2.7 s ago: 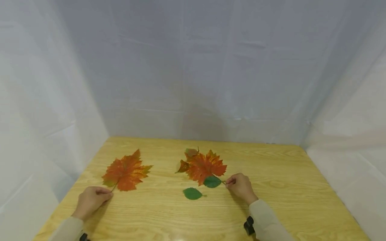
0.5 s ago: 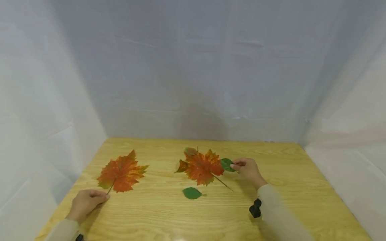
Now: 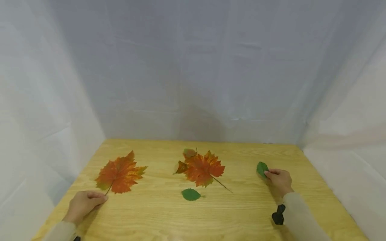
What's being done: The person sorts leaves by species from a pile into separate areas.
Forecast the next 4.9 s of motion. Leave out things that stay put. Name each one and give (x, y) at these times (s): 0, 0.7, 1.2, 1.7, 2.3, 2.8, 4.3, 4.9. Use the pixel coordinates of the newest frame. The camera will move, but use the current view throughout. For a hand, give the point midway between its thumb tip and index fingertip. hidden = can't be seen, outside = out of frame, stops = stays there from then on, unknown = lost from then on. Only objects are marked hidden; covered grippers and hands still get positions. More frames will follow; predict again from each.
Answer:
small green leaf: (191, 195) (191, 195) (191, 195) (191, 195) hidden hidden (226, 160) (244, 160)
left hand: (106, 195) (106, 195) (105, 194) (160, 175) (200, 193) (200, 194) (215, 155) (235, 165)

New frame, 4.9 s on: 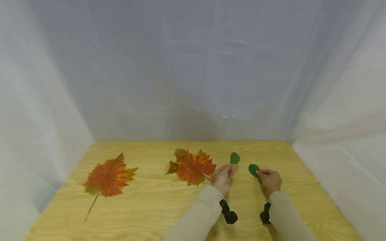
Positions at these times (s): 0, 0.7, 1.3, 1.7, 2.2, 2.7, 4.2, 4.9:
small green leaf: (235, 158) (243, 173) stops
left hand: (226, 163) (231, 178) (232, 179) (233, 178) (239, 178) (245, 183) (192, 153) (165, 170)

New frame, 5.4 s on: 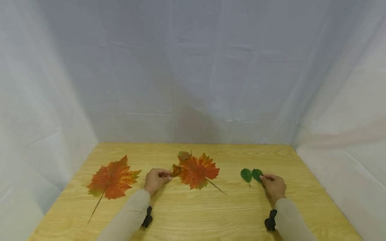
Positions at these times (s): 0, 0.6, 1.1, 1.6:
right hand: (254, 175) (257, 174) (217, 154) (191, 151)

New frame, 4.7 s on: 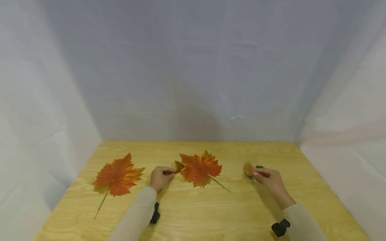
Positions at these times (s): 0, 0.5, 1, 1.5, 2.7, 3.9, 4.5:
small reddish-brown oval leaf: (249, 169) (253, 190) stops
small yellow-green and brown oval leaf: (179, 167) (178, 167) (178, 167) (178, 167) (231, 177) (240, 191) (240, 190)
left hand: (171, 171) (171, 171) (170, 172) (171, 172) (226, 182) (235, 196) (237, 196)
right hand: (247, 169) (250, 192) stops

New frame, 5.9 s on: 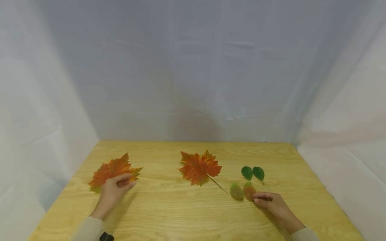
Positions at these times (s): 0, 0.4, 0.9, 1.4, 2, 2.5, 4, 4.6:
large orange maple leaf: (200, 167) (200, 167) (200, 167) (200, 167) (200, 167) (199, 168) (160, 174) (161, 175)
left hand: (131, 176) (102, 189) (100, 193) stops
right hand: (246, 195) (246, 195) (246, 196) (253, 178) (208, 170) (205, 175) (154, 186) (152, 190)

